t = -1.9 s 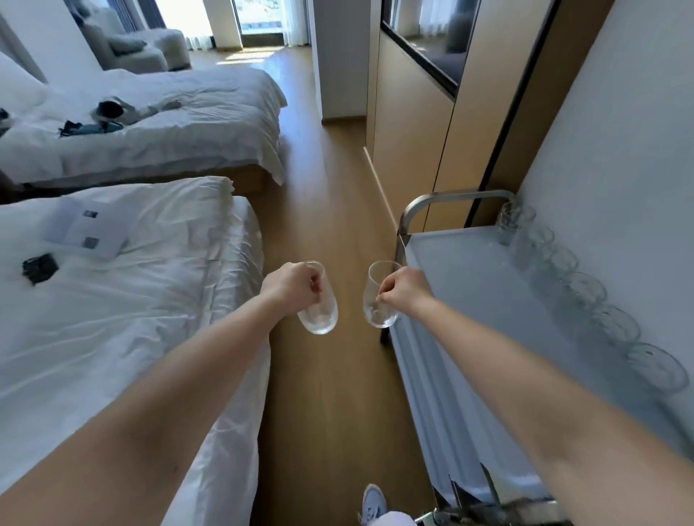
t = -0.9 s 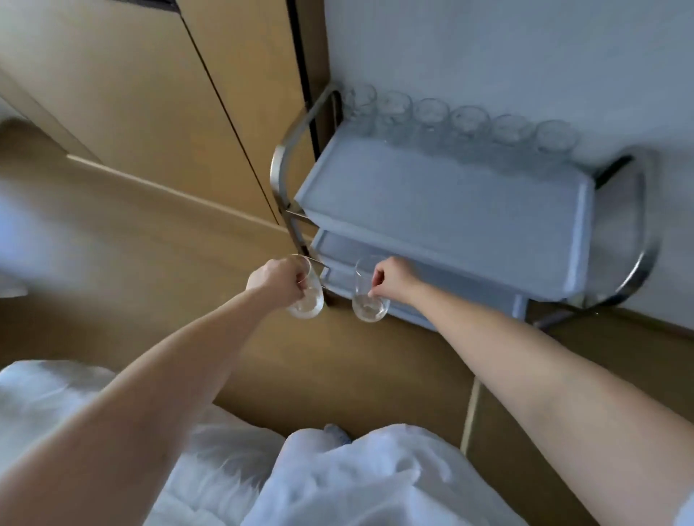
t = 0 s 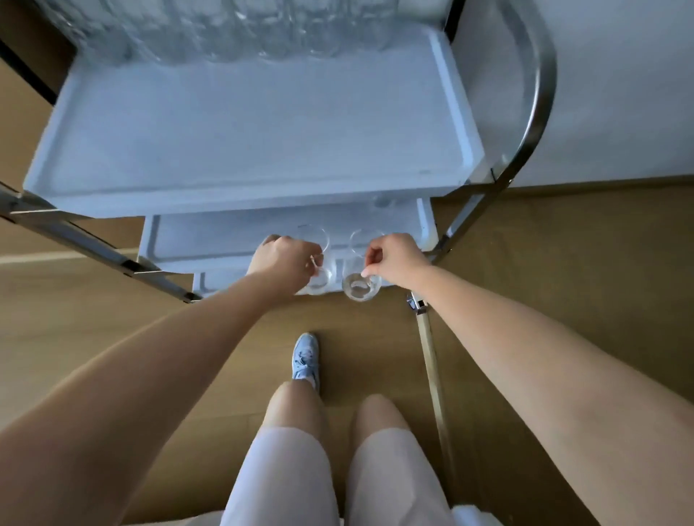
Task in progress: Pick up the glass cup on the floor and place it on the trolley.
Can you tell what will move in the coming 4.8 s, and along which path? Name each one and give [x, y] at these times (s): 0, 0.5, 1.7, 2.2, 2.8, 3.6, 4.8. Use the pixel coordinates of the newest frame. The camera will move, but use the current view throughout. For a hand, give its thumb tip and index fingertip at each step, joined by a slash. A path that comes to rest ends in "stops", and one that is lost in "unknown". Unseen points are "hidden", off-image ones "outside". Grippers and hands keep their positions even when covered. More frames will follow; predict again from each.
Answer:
tall clear glass: [314, 260] [296, 274] [308, 204] [311, 173] [311, 171] [310, 191] hidden
tall clear glass: [363, 266] [358, 253] [350, 192] [346, 164] [346, 163] [339, 189] hidden
left hand: [311, 256]/[319, 259] [291, 261]/[300, 252] [322, 226]/[289, 197] [321, 183]/[293, 163] [319, 182]/[290, 164] [307, 256]/[301, 229] [630, 253]/[654, 222]
right hand: [364, 277]/[368, 270] [358, 250]/[358, 244] [340, 226]/[361, 210] [335, 188]/[359, 173] [341, 180]/[353, 181] [322, 239]/[338, 221] [681, 267]/outside

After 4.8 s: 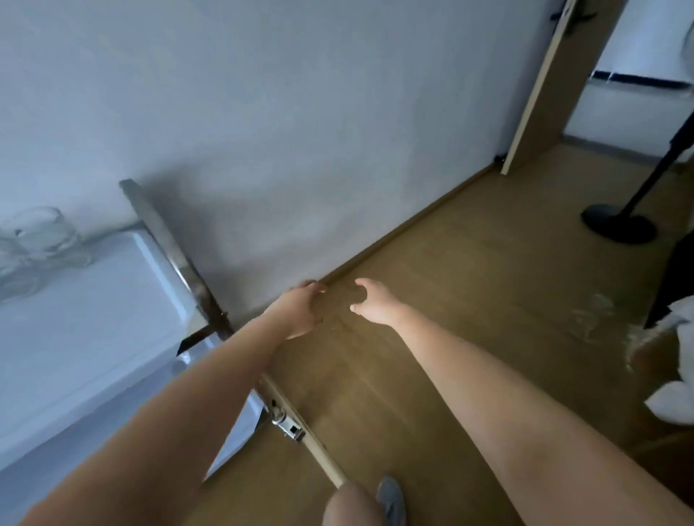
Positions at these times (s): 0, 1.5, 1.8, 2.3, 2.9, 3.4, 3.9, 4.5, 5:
dimpled glass mug with handle: [602, 306] [602, 306] [602, 306] [602, 306] [602, 306] [602, 305] [592, 300] [672, 216] outside
dimpled glass mug with handle: hidden [601, 304] [601, 304] [601, 304] [601, 304] [601, 304] [610, 296] outside outside
left hand: [320, 317]/[325, 287] [646, 108]/[663, 105] [669, 130]/[681, 131] [649, 146]/[660, 154] [638, 203]/[646, 211] [616, 278]/[623, 281] [612, 278]/[609, 281] outside outside
right hand: [353, 307]/[359, 280] outside outside outside [666, 222]/[681, 235] [610, 295]/[621, 314] [610, 296]/[616, 297] outside outside

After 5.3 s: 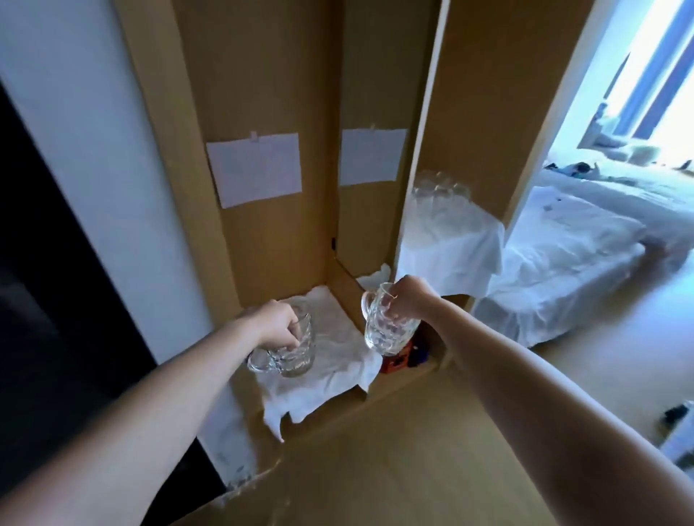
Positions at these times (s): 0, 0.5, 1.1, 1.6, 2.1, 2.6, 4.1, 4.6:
dimpled glass mug with handle: [290, 342] [534, 293] [676, 290] outside outside outside outside outside
dimpled glass mug with handle: [390, 321] [638, 309] outside outside outside outside outside outside
left hand: [295, 346]/[295, 348] [545, 297]/[546, 297] [687, 285]/[681, 286] outside outside outside outside outside
right hand: [383, 300]/[386, 295] [635, 301]/[631, 301] outside outside outside outside outside outside

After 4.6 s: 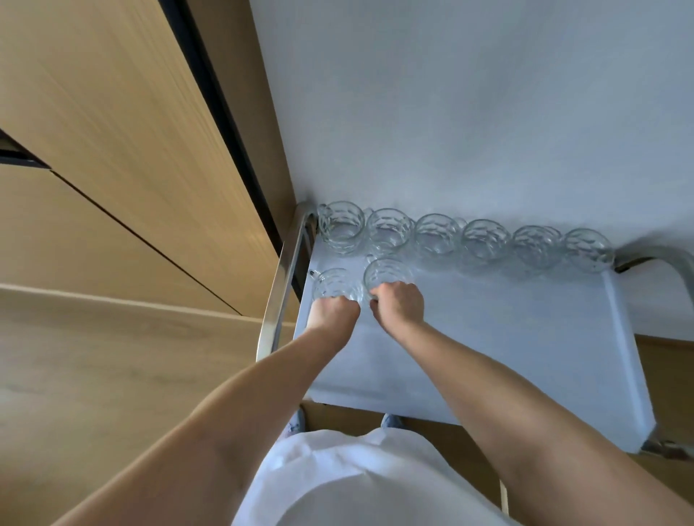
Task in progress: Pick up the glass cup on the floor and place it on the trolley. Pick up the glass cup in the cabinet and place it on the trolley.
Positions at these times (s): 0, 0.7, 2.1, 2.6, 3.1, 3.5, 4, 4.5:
dimpled glass mug with handle: [336, 291] [334, 264] hidden hidden hidden hidden hidden hidden
left hand: [336, 311]/[344, 309] [323, 285]/[334, 285] [619, 438]/[643, 447] outside outside outside outside outside
right hand: [380, 297]/[380, 299] [380, 288]/[379, 299] [657, 521]/[685, 488] outside outside outside outside outside

